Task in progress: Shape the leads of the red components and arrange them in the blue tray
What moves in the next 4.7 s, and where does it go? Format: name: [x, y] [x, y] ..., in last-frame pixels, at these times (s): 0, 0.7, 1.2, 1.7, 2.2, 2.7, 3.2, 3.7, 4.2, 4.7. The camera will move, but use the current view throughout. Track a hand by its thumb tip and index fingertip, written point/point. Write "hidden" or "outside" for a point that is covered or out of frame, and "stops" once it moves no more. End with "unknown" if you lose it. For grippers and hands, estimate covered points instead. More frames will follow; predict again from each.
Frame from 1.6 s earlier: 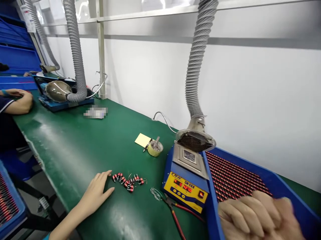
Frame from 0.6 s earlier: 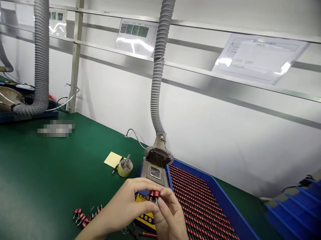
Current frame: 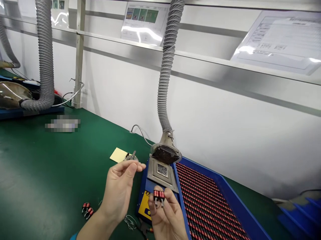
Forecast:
red and black coil component with wire leads: [159, 195] [166, 219] [160, 212] [160, 214] [161, 211] [153, 202] [150, 201] stops
left hand: [144, 167]/[144, 166] [174, 238]/[177, 191] [169, 227]/[172, 186] [168, 229]/[173, 192] [169, 220]/[175, 193] [169, 202]/[166, 215] [163, 202]/[161, 215] stops
right hand: [163, 199]/[164, 195] [178, 210]/[172, 218] [172, 207]/[165, 206] [168, 204]/[165, 212] [173, 203]/[170, 213] [167, 205]/[164, 207] [182, 210]/[179, 211] [171, 207]/[171, 203] [168, 207]/[168, 203] [167, 207]/[165, 215]

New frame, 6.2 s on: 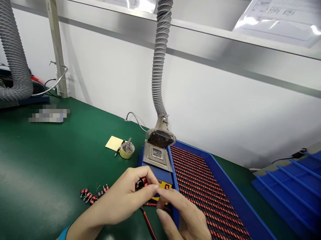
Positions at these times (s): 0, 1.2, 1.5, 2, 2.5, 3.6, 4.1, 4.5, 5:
red and black coil component with wire leads: [142, 182] hidden hidden hidden hidden hidden [148, 195] [147, 186] [155, 180]
left hand: [159, 183]/[156, 195] [160, 190]/[163, 200] [159, 189]/[162, 201] [161, 191]/[164, 202] [161, 191]/[166, 202] [161, 192]/[166, 202] [162, 192]/[164, 204] [160, 188]/[165, 187] [163, 187]/[169, 173]
right hand: [157, 205]/[154, 190] [165, 192]/[160, 194] [176, 189]/[170, 207] [171, 186]/[167, 209] [170, 185]/[165, 206] [169, 190]/[163, 200] [167, 195]/[168, 197] [179, 185]/[176, 193] [160, 183]/[160, 173]

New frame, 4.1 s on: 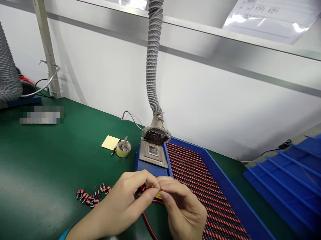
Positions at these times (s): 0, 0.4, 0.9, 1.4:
red and black coil component with wire leads: [141, 191] [140, 182] [147, 176] [137, 181]
left hand: [155, 187]/[157, 198] [152, 183]/[157, 182] [155, 182]/[161, 168] [126, 149]/[127, 155]
right hand: [160, 189]/[159, 192] [171, 179]/[168, 187] [153, 178]/[153, 169] [141, 180]/[143, 178]

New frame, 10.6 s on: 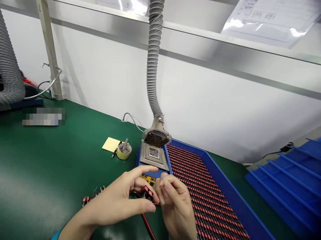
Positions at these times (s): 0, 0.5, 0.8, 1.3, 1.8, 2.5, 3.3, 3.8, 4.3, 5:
red and black coil component with wire leads: [147, 193] [145, 191] [145, 192] [144, 191] [140, 185] [135, 184] hidden hidden hidden [135, 193]
left hand: [155, 208]/[158, 169] [152, 204]/[157, 170] [151, 204]/[158, 173] [149, 203]/[158, 173] [147, 188]/[155, 176] [150, 181]/[150, 193] [148, 188]/[152, 198] [149, 189]/[153, 201] [148, 190]/[153, 201] [147, 187]/[152, 197]
right hand: [167, 179]/[163, 188] [153, 183]/[150, 188] [154, 183]/[152, 191] [154, 182]/[151, 190] [153, 182]/[151, 187] [151, 184]/[151, 189] [168, 186]/[161, 199] [165, 186]/[162, 206] [169, 189]/[163, 210] [160, 194]/[159, 197]

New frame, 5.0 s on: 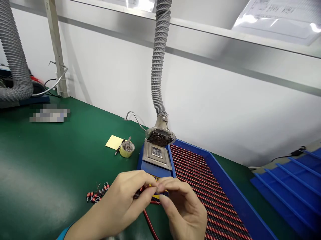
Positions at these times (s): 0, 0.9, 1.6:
right hand: [165, 193]/[164, 195] [168, 185]/[163, 206] [188, 190]/[186, 197]

